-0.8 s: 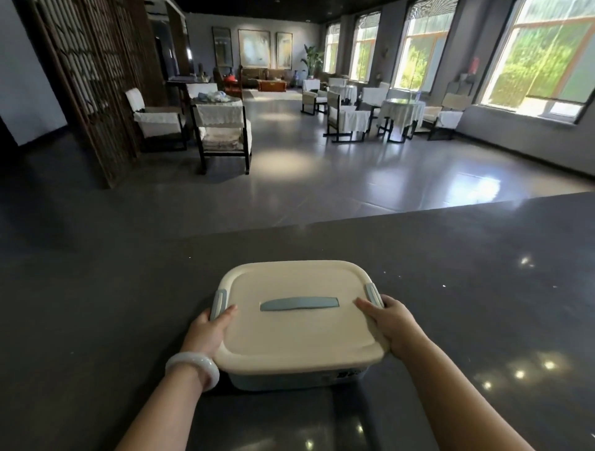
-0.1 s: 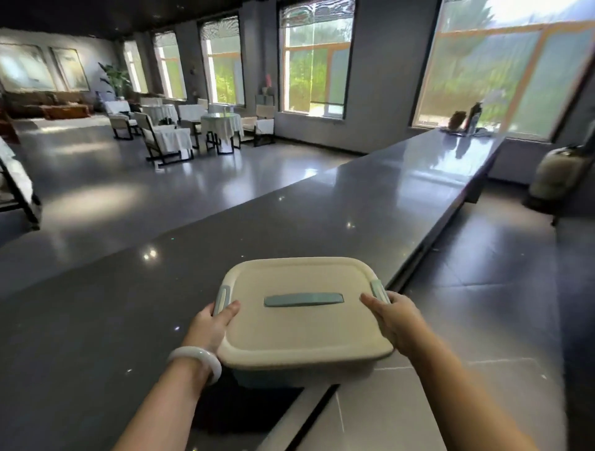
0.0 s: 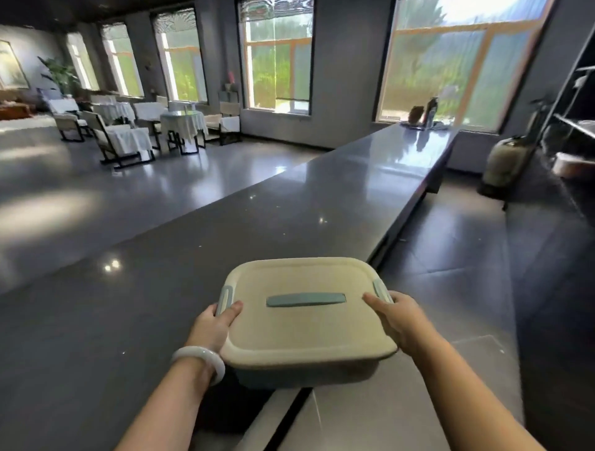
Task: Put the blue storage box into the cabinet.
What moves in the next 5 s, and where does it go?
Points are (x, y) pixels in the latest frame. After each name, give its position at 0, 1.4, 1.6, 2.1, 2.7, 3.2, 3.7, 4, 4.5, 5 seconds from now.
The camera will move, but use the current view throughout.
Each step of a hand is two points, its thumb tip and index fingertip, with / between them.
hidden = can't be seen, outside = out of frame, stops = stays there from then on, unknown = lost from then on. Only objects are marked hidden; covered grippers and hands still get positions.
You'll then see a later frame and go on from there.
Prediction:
blue storage box with white lid: (307, 318) (489, 189) (488, 178) (507, 164) (539, 162) (572, 167) (588, 175) stops
left hand: (241, 303)/(239, 306) (461, 176)/(459, 180) (465, 165)/(462, 169) (488, 154)/(485, 157) (523, 152)/(520, 155) (566, 155)/(564, 157) (589, 164)/(588, 166) (590, 169)/(589, 171) (585, 169)/(582, 174) (577, 166)/(579, 171)
right hand: (363, 297)/(367, 302) (523, 186)/(524, 191) (518, 176)/(520, 181) (533, 164)/(534, 168) (563, 162)/(565, 168) (590, 172)/(594, 181) outside stops

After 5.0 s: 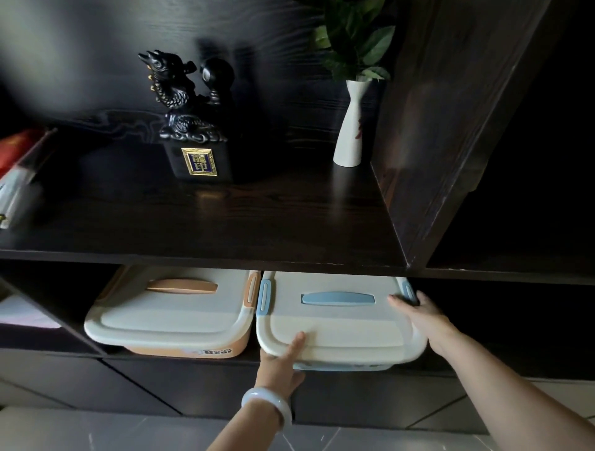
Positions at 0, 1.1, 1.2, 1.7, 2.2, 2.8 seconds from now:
left hand: (306, 336)/(291, 328) (301, 327)/(290, 326) (300, 325)/(290, 326) (298, 326)/(288, 326) (298, 324)/(289, 325) (296, 341)/(278, 335)

